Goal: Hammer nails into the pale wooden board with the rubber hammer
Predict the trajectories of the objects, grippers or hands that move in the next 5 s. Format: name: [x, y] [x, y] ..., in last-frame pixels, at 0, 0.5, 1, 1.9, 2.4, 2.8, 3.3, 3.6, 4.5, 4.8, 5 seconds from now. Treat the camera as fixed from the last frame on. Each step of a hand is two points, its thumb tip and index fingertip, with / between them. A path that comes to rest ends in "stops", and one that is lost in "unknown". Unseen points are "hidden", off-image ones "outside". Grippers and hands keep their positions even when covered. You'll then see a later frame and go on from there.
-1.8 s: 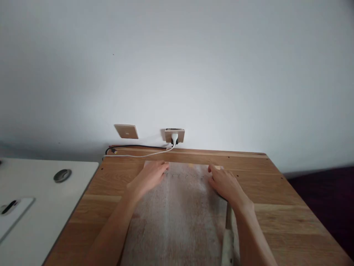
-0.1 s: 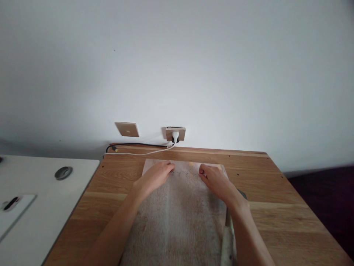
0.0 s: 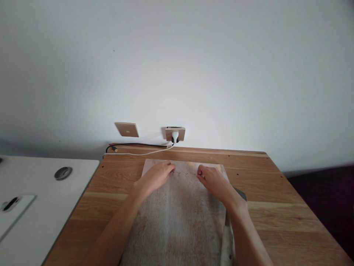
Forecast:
bunch of small metal nails: hidden hidden hidden hidden hidden hidden hidden hidden [181, 177] [171, 177] [164, 178]
left hand: [169, 172]/[173, 176] [171, 172]/[175, 177] [172, 172]/[174, 177] [174, 173]/[174, 177] [171, 172]/[177, 177] [176, 173]/[176, 175] [176, 172]/[180, 177] [177, 172]/[181, 177] [183, 169]/[184, 172] unknown
right hand: [200, 174]/[198, 177] [197, 174]/[195, 175] [196, 173]/[194, 174] [191, 174]/[190, 176] [187, 174]/[187, 176] [190, 171]/[188, 174] [193, 170]/[191, 172] [193, 169]/[191, 172] [193, 171]/[191, 172] [180, 183]/[174, 183] [194, 172]/[187, 169]

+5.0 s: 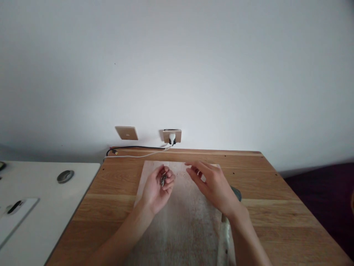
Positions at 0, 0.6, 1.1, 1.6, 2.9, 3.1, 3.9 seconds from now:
pale wooden board: [181, 211] [181, 211] [181, 211] [181, 211] [182, 213] [172, 212] [136, 204]
rubber hammer with black head: [225, 228] [225, 228] [225, 228] [225, 228] [225, 228] [209, 225] [162, 213]
bunch of small metal nails: [163, 179] [191, 215] [181, 197] [184, 205] stops
left hand: [169, 170]/[168, 176] [192, 199]/[192, 209] [181, 184]/[185, 193] [183, 201]/[188, 185] [134, 228]/[137, 211] [126, 225]/[129, 208] [83, 215]/[85, 207]
right hand: [189, 169]/[183, 168] [197, 165]/[193, 164] [199, 165]/[195, 163] [199, 166]/[194, 162] [233, 223]/[236, 213] [222, 222]/[225, 209] [185, 220]/[184, 205]

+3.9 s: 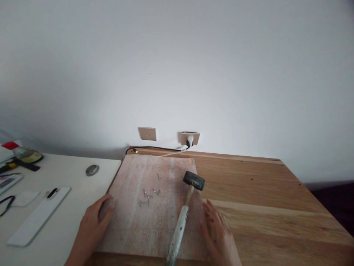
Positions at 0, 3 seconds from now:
pale wooden board: [157, 199] [195, 209]
left hand: [110, 205]/[110, 198] [217, 179]/[218, 178]

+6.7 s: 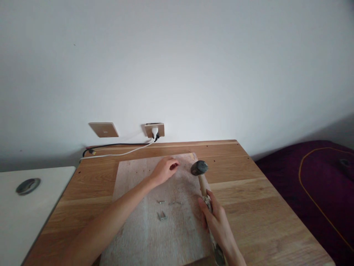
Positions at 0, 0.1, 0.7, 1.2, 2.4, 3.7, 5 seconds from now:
rubber hammer with black head: [206, 198] [205, 197] [193, 193] [204, 200] [185, 193] [193, 200] [179, 196]
left hand: [176, 167]/[179, 168] [177, 167]/[180, 168] [173, 169]/[178, 161] [186, 205]/[185, 206] [168, 170]/[173, 160] [162, 170]/[165, 169] [158, 172]/[163, 164]
right hand: [200, 197]/[200, 192] [199, 197]/[199, 191] [185, 193]/[187, 186] [196, 199]/[197, 193] [178, 194]/[180, 187] [186, 200]/[188, 193] [171, 198]/[175, 189]

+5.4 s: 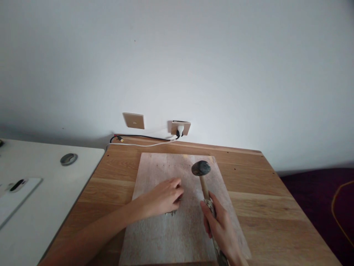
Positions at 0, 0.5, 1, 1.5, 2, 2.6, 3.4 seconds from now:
rubber hammer with black head: [209, 202] [207, 205] [206, 204] [195, 194] [193, 194] [203, 200] [203, 201]
left hand: [179, 203]/[179, 202] [171, 165]/[174, 169] [174, 166]/[176, 170] [173, 167]/[179, 160] [170, 172]/[176, 167] [178, 221]/[172, 223] [170, 165]/[174, 166]
right hand: [201, 201]/[201, 195] [200, 205]/[200, 197] [200, 203]/[199, 195] [188, 193]/[190, 185] [185, 193]/[187, 185] [195, 199]/[195, 193] [195, 200]/[196, 193]

